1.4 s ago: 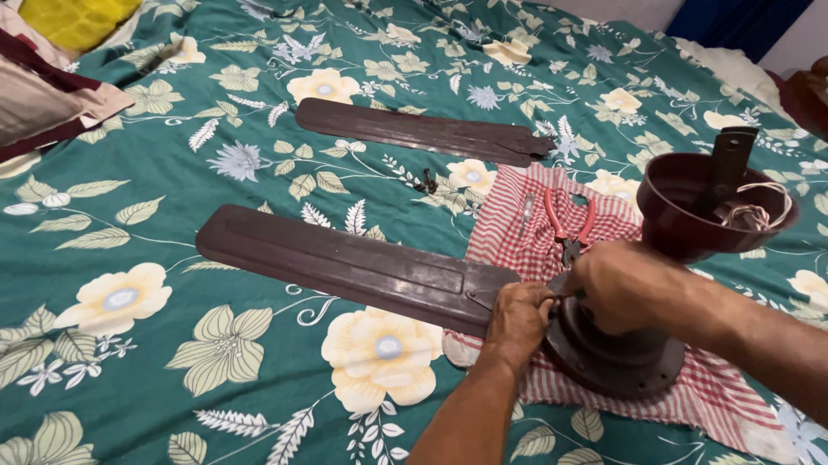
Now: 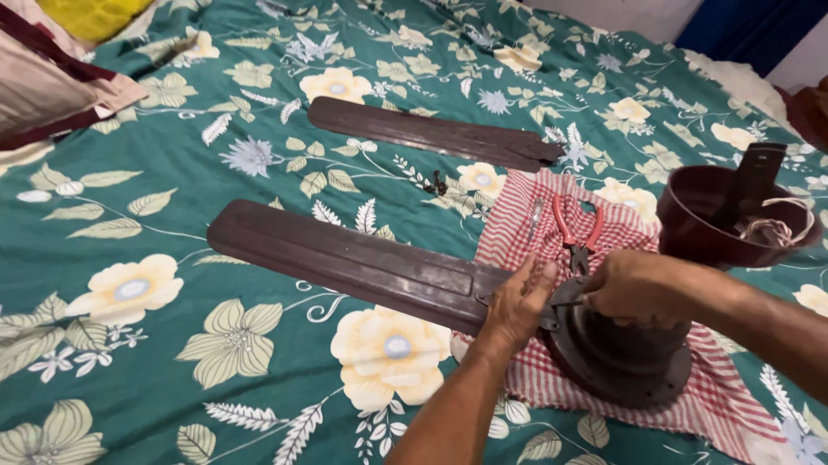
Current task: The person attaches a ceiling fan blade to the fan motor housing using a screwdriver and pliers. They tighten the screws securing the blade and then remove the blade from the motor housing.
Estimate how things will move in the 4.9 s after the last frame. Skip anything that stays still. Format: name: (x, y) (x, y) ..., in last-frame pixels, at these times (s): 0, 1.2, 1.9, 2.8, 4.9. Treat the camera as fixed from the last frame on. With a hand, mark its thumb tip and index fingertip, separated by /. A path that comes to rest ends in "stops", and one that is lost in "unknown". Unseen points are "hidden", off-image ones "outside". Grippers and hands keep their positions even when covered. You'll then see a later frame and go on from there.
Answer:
left hand: (554, 266)/(529, 253) (560, 306)/(554, 281) (564, 307)/(567, 300) (569, 307)/(569, 302) (674, 334)/(668, 302)
right hand: (597, 305)/(590, 311) (600, 295)/(581, 294) (608, 310)/(572, 294) (596, 308)/(572, 288) unknown

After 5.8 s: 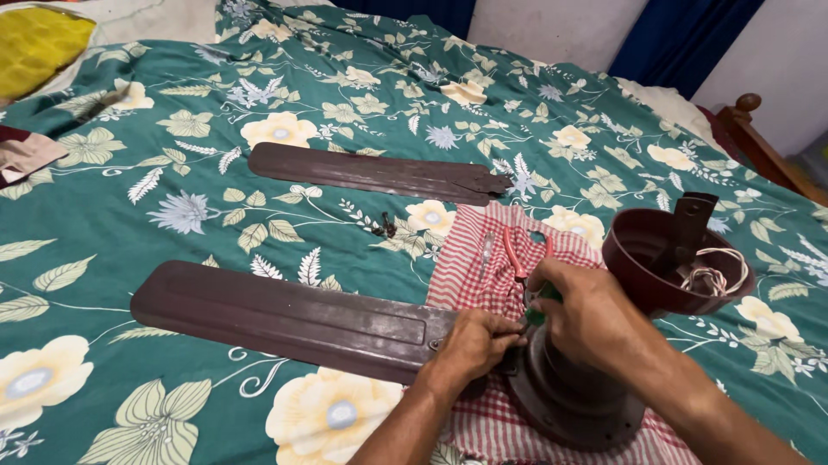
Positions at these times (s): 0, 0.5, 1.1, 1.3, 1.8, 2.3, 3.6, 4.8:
green-handled screwdriver: (540, 310) (532, 310) (526, 320) (523, 333) (525, 316) (532, 311) (529, 320) (527, 321)
right hand: (536, 302)/(535, 285) (532, 294)/(535, 282) (526, 307)/(545, 288) (523, 304)/(547, 294) (526, 297)/(546, 282) (532, 300)/(539, 289) (528, 303)/(551, 295) (531, 319)/(524, 305)

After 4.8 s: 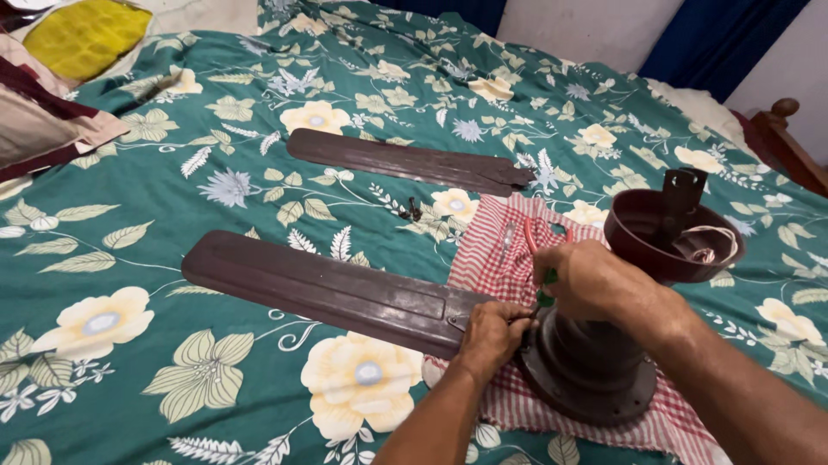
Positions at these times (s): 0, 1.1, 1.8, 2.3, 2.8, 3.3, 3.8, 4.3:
right hand: (548, 292)/(543, 279) (550, 293)/(547, 284) (549, 284)/(565, 276) (553, 284)/(546, 279) (553, 285)/(547, 279) (550, 281)/(551, 261) (551, 280)/(566, 281) (561, 297)/(568, 302)

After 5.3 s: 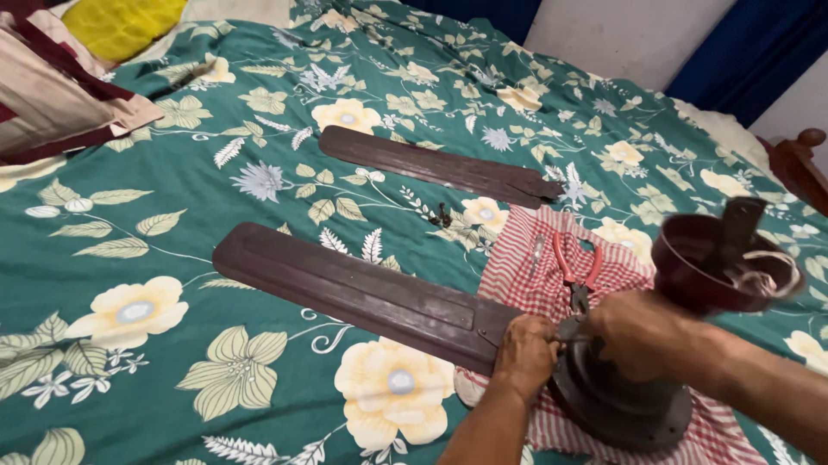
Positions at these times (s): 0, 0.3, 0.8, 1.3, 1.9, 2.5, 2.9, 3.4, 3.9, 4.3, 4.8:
green-handled screwdriver: (585, 340) (578, 339) (583, 343) (584, 344) (598, 345) (605, 347) (589, 344) (585, 329) (580, 328) (587, 317) (586, 316)
left hand: (559, 341)/(558, 335) (560, 339)/(560, 334) (560, 341)/(562, 334) (561, 342)/(562, 335) (569, 351)/(567, 332) (568, 360)/(566, 337) (563, 352)/(567, 337) (555, 343)/(562, 333) (557, 342)/(561, 333) (559, 342)/(562, 332) (560, 349)/(563, 334)
right hand: (599, 340)/(589, 336) (605, 351)/(585, 345) (599, 353)/(578, 342) (609, 356)/(585, 341) (604, 352)/(581, 329) (637, 357)/(592, 342) (623, 341)/(582, 340) (589, 320)/(603, 305) (584, 314)/(591, 311) (589, 311)/(586, 308) (594, 315)/(583, 305)

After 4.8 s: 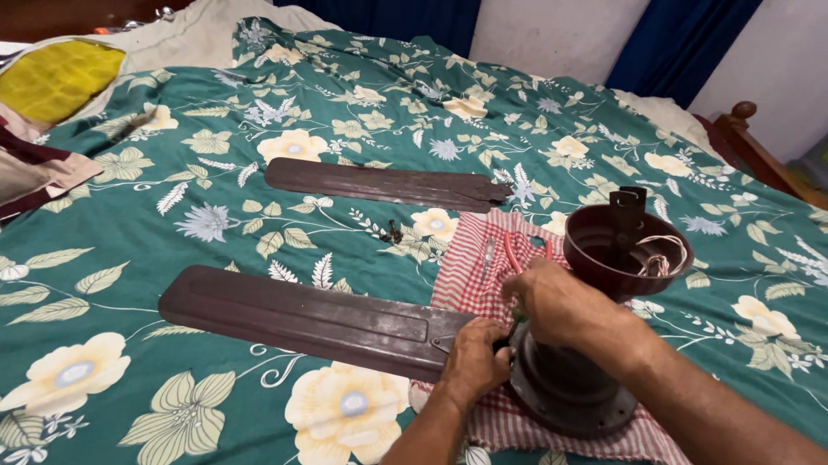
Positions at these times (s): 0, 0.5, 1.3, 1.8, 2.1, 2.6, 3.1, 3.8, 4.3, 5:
green-handled screwdriver: (519, 314) (514, 325) (513, 322) (511, 330) (512, 326) (511, 324) (507, 327) (517, 310) (508, 322) (523, 302)
right hand: (525, 311)/(515, 303) (512, 308)/(520, 294) (528, 312)/(517, 309) (522, 310)/(512, 308) (524, 308)/(526, 303) (521, 310)/(506, 302) (519, 301)/(518, 288) (538, 306)/(515, 290) (515, 311)/(509, 300) (506, 292)/(506, 274)

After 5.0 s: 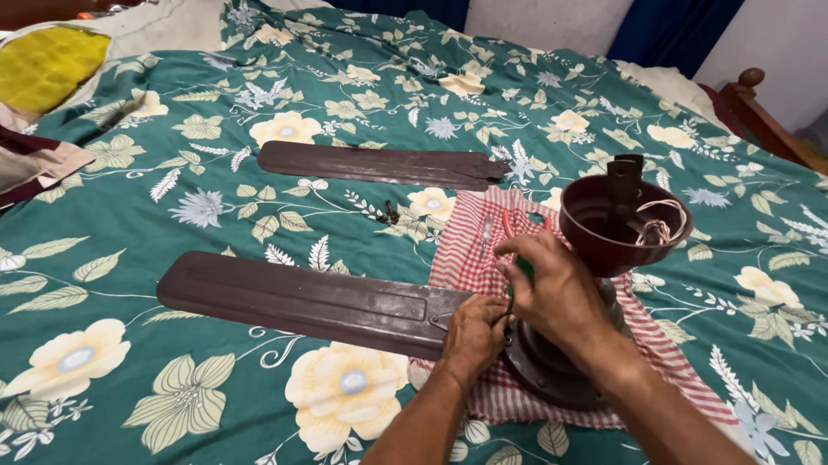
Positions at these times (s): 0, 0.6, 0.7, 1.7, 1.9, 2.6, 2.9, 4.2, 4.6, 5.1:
green-handled screwdriver: (520, 275) (521, 265) (515, 269) (515, 276) (527, 284) (526, 284) (505, 295) (550, 285) (554, 283) (539, 283)
left hand: (510, 316)/(510, 309) (507, 314)/(510, 308) (507, 315)/(510, 309) (504, 318)/(509, 314) (504, 314)/(509, 311) (512, 322)/(513, 316) (504, 319)/(507, 319) (516, 315)/(497, 283) (507, 309)/(478, 272) (507, 288)/(496, 274)
right hand: (503, 266)/(502, 248) (498, 253)/(499, 241) (504, 242)/(501, 236) (483, 260)/(498, 293) (505, 243)/(515, 262) (506, 256)/(518, 271) (487, 257)/(495, 290) (533, 251)/(524, 268) (534, 248)/(524, 270) (524, 250)/(517, 272)

